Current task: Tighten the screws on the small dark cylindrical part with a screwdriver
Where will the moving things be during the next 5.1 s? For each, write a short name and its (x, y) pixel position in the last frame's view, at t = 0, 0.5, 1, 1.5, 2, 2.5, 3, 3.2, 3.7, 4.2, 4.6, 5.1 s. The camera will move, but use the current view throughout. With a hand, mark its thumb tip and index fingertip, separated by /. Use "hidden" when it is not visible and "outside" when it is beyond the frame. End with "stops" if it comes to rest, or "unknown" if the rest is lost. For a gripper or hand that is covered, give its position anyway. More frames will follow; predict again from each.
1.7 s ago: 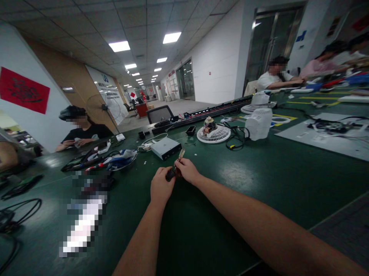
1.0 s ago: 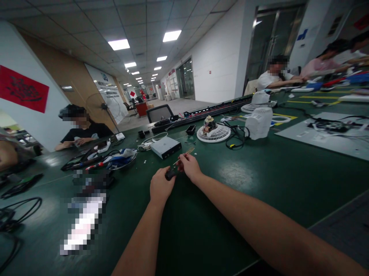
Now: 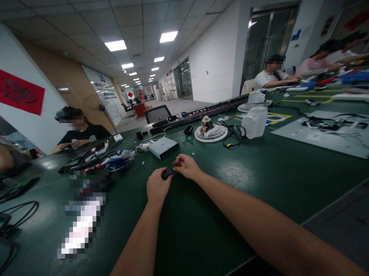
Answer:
small screwdriver with yellowish handle: (178, 163) (177, 164) (176, 166) (181, 159) (179, 158) (178, 158) (179, 158) (179, 158) (178, 158) (176, 165) (173, 171) hidden
right hand: (173, 169)/(176, 164) (169, 171)/(176, 164) (169, 173)/(174, 167) (173, 155)/(172, 164) (169, 161)/(169, 162) stops

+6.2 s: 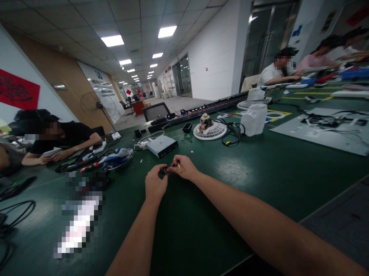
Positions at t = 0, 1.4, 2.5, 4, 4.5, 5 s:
small screwdriver with yellowish handle: (176, 163) (182, 154) (175, 155) (176, 155) (177, 157) (181, 154)
right hand: (166, 170)/(176, 166) (174, 152)/(171, 160) (169, 161)/(169, 167) (170, 160)/(169, 166) (171, 158)/(171, 163) (174, 151)/(172, 158)

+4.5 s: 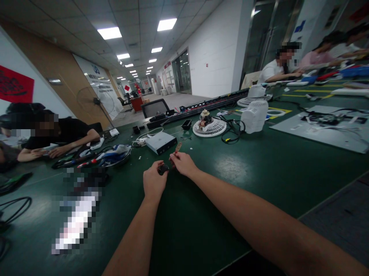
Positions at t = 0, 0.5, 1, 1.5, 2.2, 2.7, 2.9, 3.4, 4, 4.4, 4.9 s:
left hand: (166, 171)/(163, 161) (168, 171)/(165, 161) (168, 171)/(165, 161) (167, 167)/(162, 159) (166, 167)/(161, 158) (165, 168)/(162, 159) (165, 168)/(161, 159) (165, 168)/(161, 158) (162, 168)/(155, 158) (167, 169)/(162, 160) (168, 170)/(164, 160)
right hand: (170, 155)/(170, 160) (173, 148)/(171, 154) (172, 151)/(172, 153) (168, 163)/(173, 152) (172, 150)/(170, 156) (165, 165)/(168, 163) (166, 164)/(169, 163) (168, 156)/(169, 160) (167, 153)/(168, 156) stops

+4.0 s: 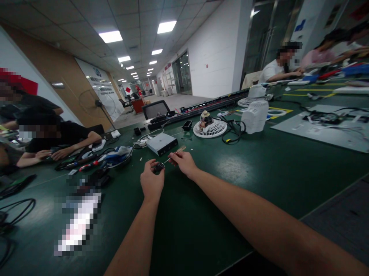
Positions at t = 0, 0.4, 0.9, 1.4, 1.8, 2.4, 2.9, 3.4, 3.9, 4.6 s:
small dark cylindrical part: (158, 168) (162, 169) (163, 169) (164, 170) (165, 169) (164, 170) (165, 172) (172, 183) (187, 212) (162, 187)
small screwdriver with yellowish handle: (175, 155) (176, 154) (176, 153) (177, 154) (176, 154) (176, 158) (178, 164) (179, 164) (181, 164) (181, 173)
left hand: (163, 169)/(155, 160) (168, 170)/(163, 161) (169, 171)/(164, 161) (169, 172)/(165, 162) (168, 172)/(166, 162) (166, 172)/(162, 163) (168, 174)/(166, 169) unknown
right hand: (168, 154)/(168, 158) (170, 152)/(170, 159) (170, 153)/(171, 159) (168, 155)/(170, 161) (169, 156)/(170, 162) (171, 157)/(172, 160) (175, 172)/(173, 169) (174, 172)/(174, 169) (174, 170)/(176, 168) (170, 183)/(176, 177)

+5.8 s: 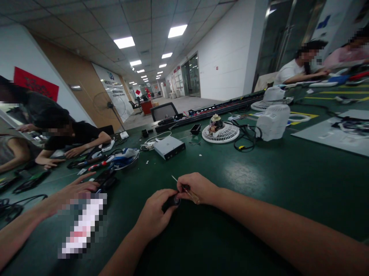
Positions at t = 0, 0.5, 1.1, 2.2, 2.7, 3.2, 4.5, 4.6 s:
small dark cylindrical part: (171, 202) (169, 200) (172, 200) (165, 194) (166, 195) (166, 194) stops
small screwdriver with yellowish handle: (187, 191) (186, 192) (188, 192) (188, 181) (186, 180) stops
left hand: (174, 205)/(179, 195) (173, 204)/(178, 194) (173, 205)/(178, 192) (171, 197)/(168, 183) (171, 198)/(171, 186) (170, 197)/(170, 187) stops
right hand: (177, 200)/(181, 195) (178, 196)/(180, 194) (180, 201)/(181, 195) (178, 188)/(182, 184) (175, 187)/(181, 184) (175, 182)/(180, 181) (182, 168)/(184, 178) (182, 168)/(184, 178)

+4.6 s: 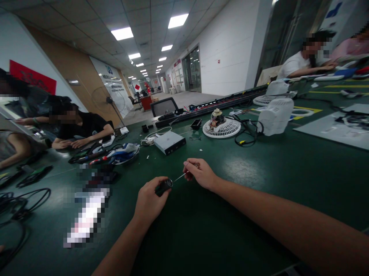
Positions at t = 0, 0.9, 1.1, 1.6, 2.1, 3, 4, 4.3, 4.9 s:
small screwdriver with yellowish handle: (186, 172) (186, 171) (185, 173) (187, 174) (186, 176) (186, 177) (188, 170) (184, 173) (184, 180)
right hand: (182, 162)/(184, 172) (182, 162)/(182, 172) (179, 168)/(180, 175) (180, 165)/(183, 175) (180, 169)/(183, 178) (181, 169)/(184, 180) (184, 171)/(183, 172) (178, 177)/(177, 175) (177, 185)/(174, 182)

